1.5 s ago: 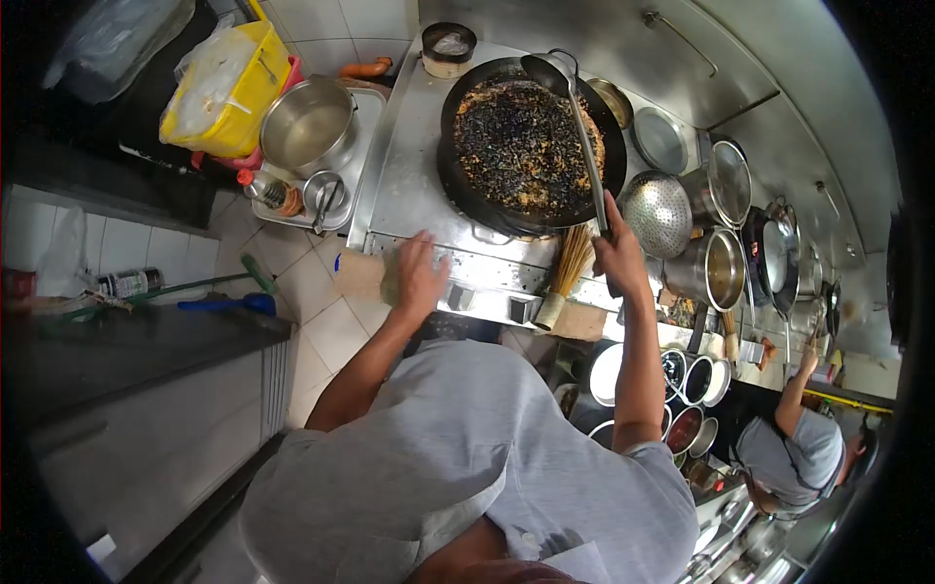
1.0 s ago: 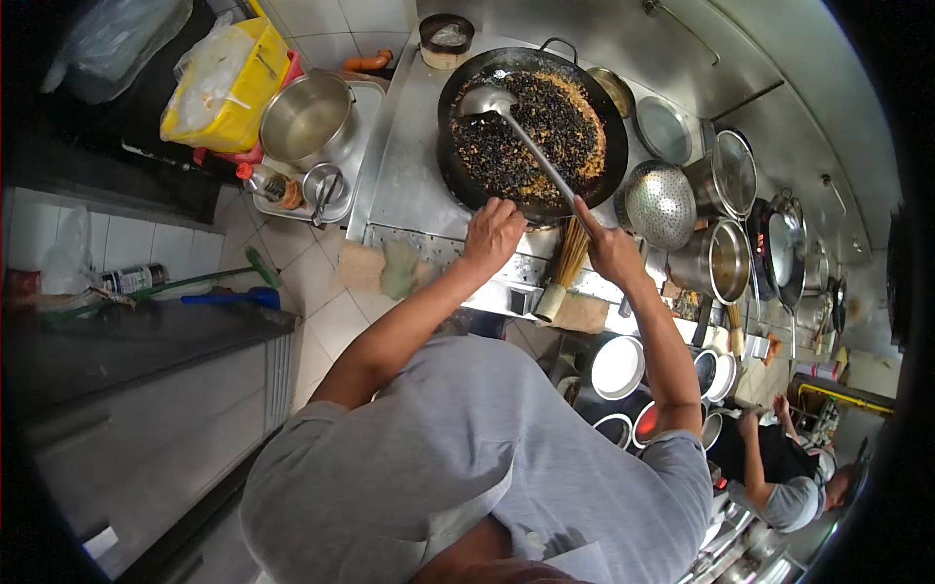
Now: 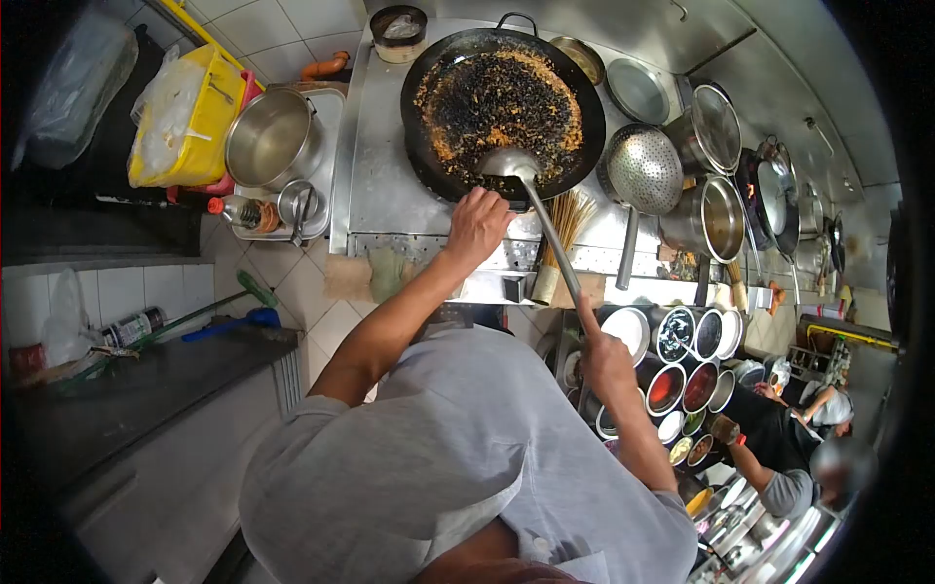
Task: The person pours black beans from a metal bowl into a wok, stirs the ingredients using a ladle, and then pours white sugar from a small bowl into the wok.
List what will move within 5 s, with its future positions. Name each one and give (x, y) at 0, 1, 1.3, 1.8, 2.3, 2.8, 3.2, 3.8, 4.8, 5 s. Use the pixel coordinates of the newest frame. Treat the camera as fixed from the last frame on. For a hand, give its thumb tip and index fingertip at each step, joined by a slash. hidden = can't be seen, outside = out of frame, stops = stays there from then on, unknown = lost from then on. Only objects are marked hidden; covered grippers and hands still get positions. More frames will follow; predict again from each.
long metal ladle: (546, 226) (569, 153) (565, 158) (558, 130) (571, 145) (571, 196) (557, 181) (550, 113) (571, 236) (544, 210)
right hand: (594, 349)/(588, 294) (570, 230)/(582, 189) (586, 266)/(593, 211) (582, 210)/(580, 166) (604, 259)/(605, 202) (565, 288)/(581, 243) (560, 289)/(576, 238) (569, 184)/(574, 138) (628, 353)/(621, 298) (588, 322)/(578, 269)

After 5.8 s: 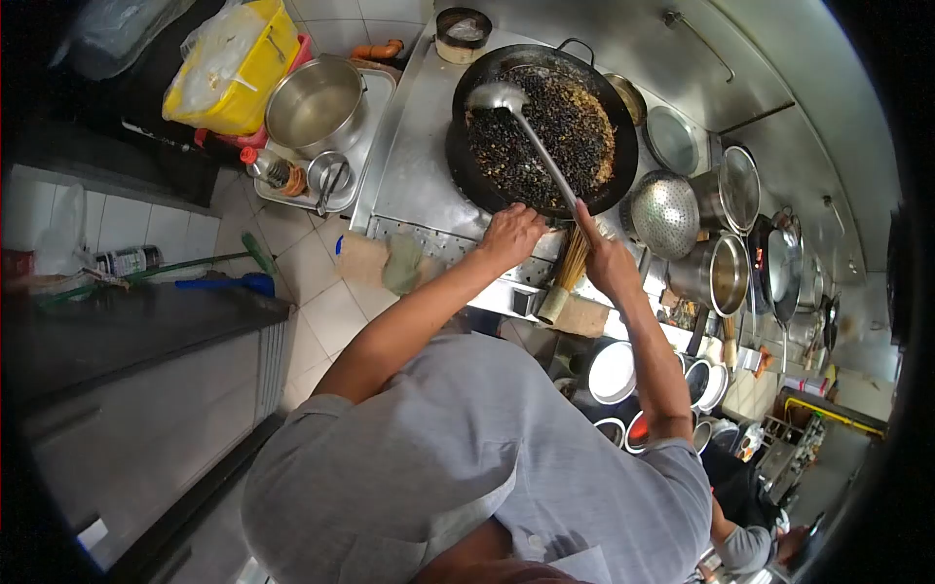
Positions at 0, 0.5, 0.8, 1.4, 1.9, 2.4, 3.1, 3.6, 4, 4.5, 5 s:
long metal ladle: (542, 155) (626, 213) (602, 271) (581, 238) (596, 201) (570, 188) (547, 228) stops
large black wok: (542, 133) (549, 133) (553, 133) (549, 131) (549, 130) (555, 135) (588, 152) (608, 193) stops
left hand: (544, 230)/(536, 228) (539, 230)/(538, 220) (541, 229)/(539, 221) (535, 225)/(532, 225) (556, 228)/(544, 227) (556, 229)/(544, 228) (552, 233)/(549, 226) (558, 231)/(554, 222) (557, 230)/(553, 219) stops
right hand: (598, 250)/(583, 200) (663, 339)/(662, 292) (636, 391)/(640, 336) (618, 367)/(625, 304) (606, 317)/(619, 273) (560, 261)/(581, 232) (555, 321)/(549, 309) (562, 313)/(558, 306) stops

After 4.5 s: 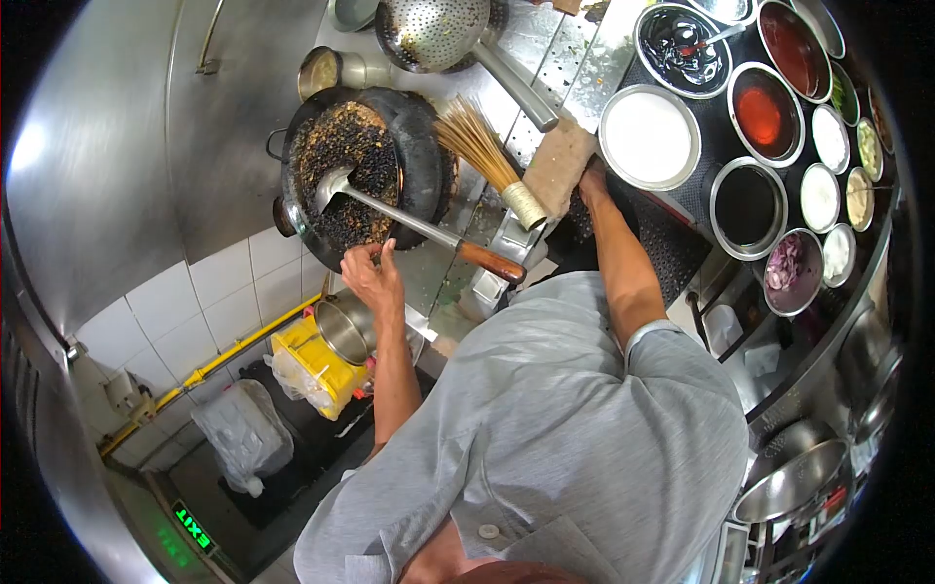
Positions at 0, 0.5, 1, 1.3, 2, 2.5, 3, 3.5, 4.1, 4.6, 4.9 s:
long metal ladle: (416, 223) (416, 223) (416, 223) (385, 199) (366, 187) (369, 141) (353, 211) (386, 181) (387, 144) (361, 220) (376, 230)
large black wok: (359, 175) (358, 175) (326, 194) (316, 220) (316, 230) (311, 241) stops
left hand: (393, 241)/(377, 250) (394, 242)/(374, 250) (393, 248)/(381, 245) (391, 240)/(396, 246) (395, 247)/(396, 253) (384, 267)/(378, 259) stops
right hand: (574, 150)/(575, 144) (574, 150)/(575, 144) (535, 217)/(545, 203) (439, 251)/(404, 221) (388, 234)/(385, 210) (398, 188)/(377, 157) (405, 275)/(373, 239) (401, 226)/(414, 197) (423, 204)/(407, 167) (408, 293)/(393, 254) (393, 282)/(393, 244)

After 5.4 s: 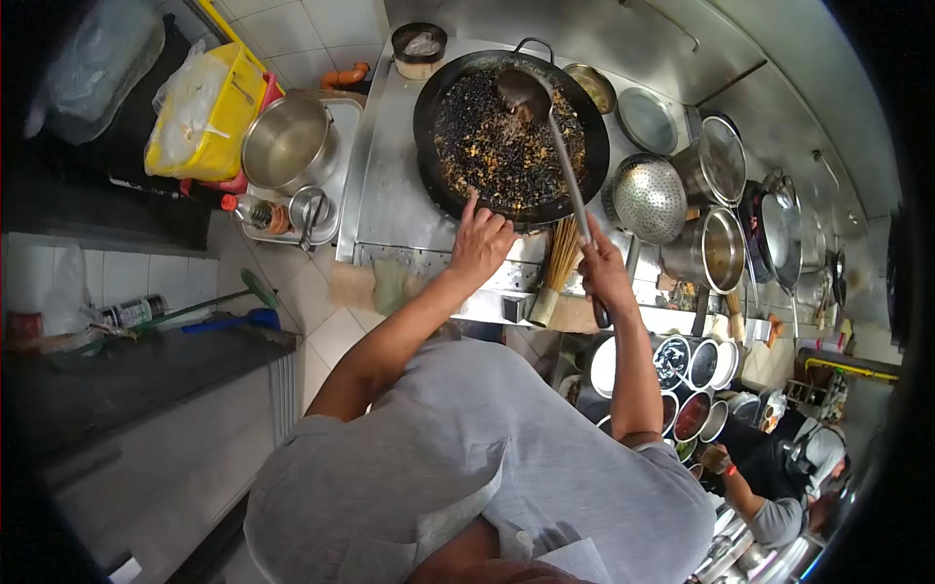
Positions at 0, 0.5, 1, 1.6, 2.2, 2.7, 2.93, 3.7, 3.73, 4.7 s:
long metal ladle: (568, 175) (580, 160) (582, 202) (567, 162) (529, 140) (596, 209) (576, 238) (592, 164) (589, 167) (557, 198)
right hand: (581, 236)/(586, 213) (592, 200)/(594, 180) (607, 290)/(614, 254) (580, 217)/(585, 194) (576, 192)/(567, 156) (644, 316)/(645, 270) (612, 330)/(613, 286) (596, 215)/(606, 190) (592, 217)/(601, 192) (578, 257)/(576, 242)

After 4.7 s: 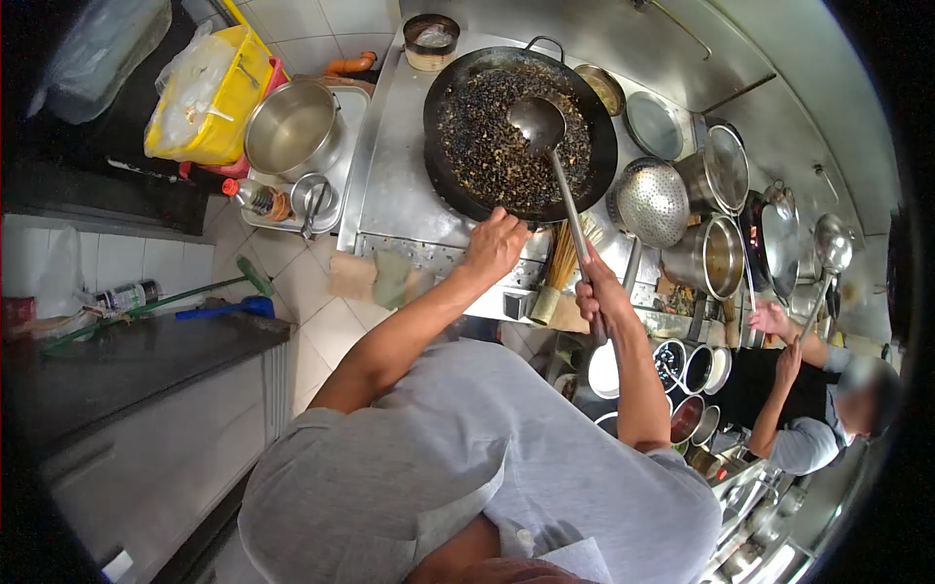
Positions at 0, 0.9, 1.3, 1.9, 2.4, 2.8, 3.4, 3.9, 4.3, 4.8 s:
long metal ladle: (567, 197) (594, 202) (577, 209) (563, 206) (604, 138) (579, 164) (540, 144) (587, 189) (597, 264) (567, 235)
green cloth: (392, 277) (392, 277) (392, 277) (392, 277) (392, 277) (395, 279) (430, 252) (499, 222) stops
left hand: (527, 237)/(520, 233) (526, 236)/(518, 233) (526, 236)/(519, 232) (520, 234)/(516, 234) (515, 238)/(515, 231) (415, 264)/(393, 243) (425, 232)/(436, 233) (508, 206)/(506, 213) stops
right hand: (586, 258)/(583, 242) (586, 280)/(603, 245) (581, 321)/(596, 272) (583, 276)/(579, 262) (611, 202)/(620, 175) (615, 242)/(616, 211) (583, 214)/(583, 176) (678, 271)/(653, 244) (646, 374)/(652, 330) (592, 329)/(601, 290)

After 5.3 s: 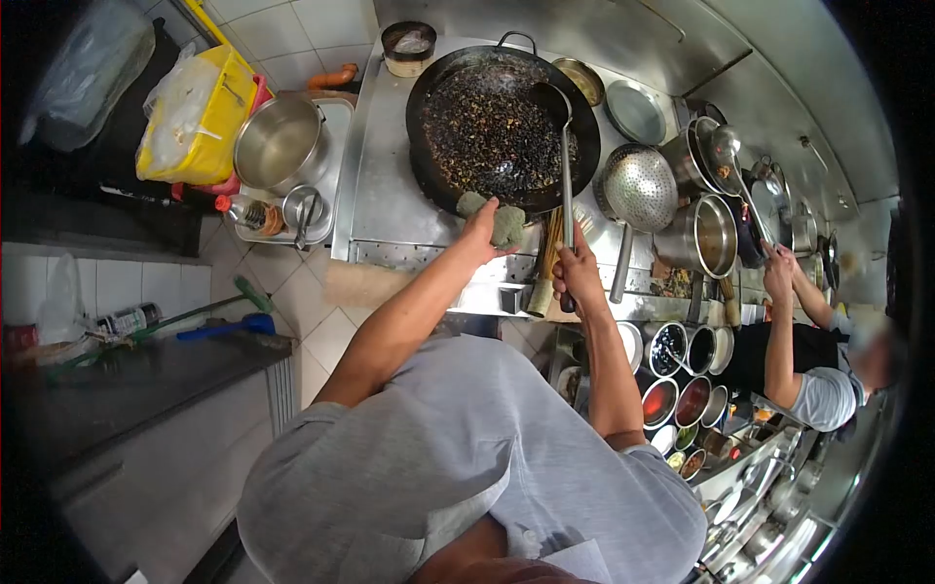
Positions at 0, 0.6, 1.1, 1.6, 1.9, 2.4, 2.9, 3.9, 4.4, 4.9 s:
long metal ladle: (567, 178) (545, 209) (540, 175) (515, 150) (550, 190) (575, 244) (524, 209) (547, 201) (587, 160) (557, 195)
green cloth: (495, 218) (422, 258) (465, 230) (488, 217) (484, 221) (474, 224) (491, 215) stops
left hand: (493, 198)/(501, 209) (427, 248)/(435, 246) (444, 209)/(469, 217) (488, 199)/(494, 203) (481, 201)/(488, 209) (452, 202)/(475, 214) (490, 202)/(500, 210) stops
right hand: (562, 245)/(576, 221) (576, 299)/(580, 265) (560, 236)/(557, 220) (561, 220)/(555, 179) (646, 250)/(612, 227) (631, 364)/(635, 318) (563, 309)/(565, 264) (580, 293)/(582, 252) (587, 231)/(599, 201) (570, 273)/(576, 240)

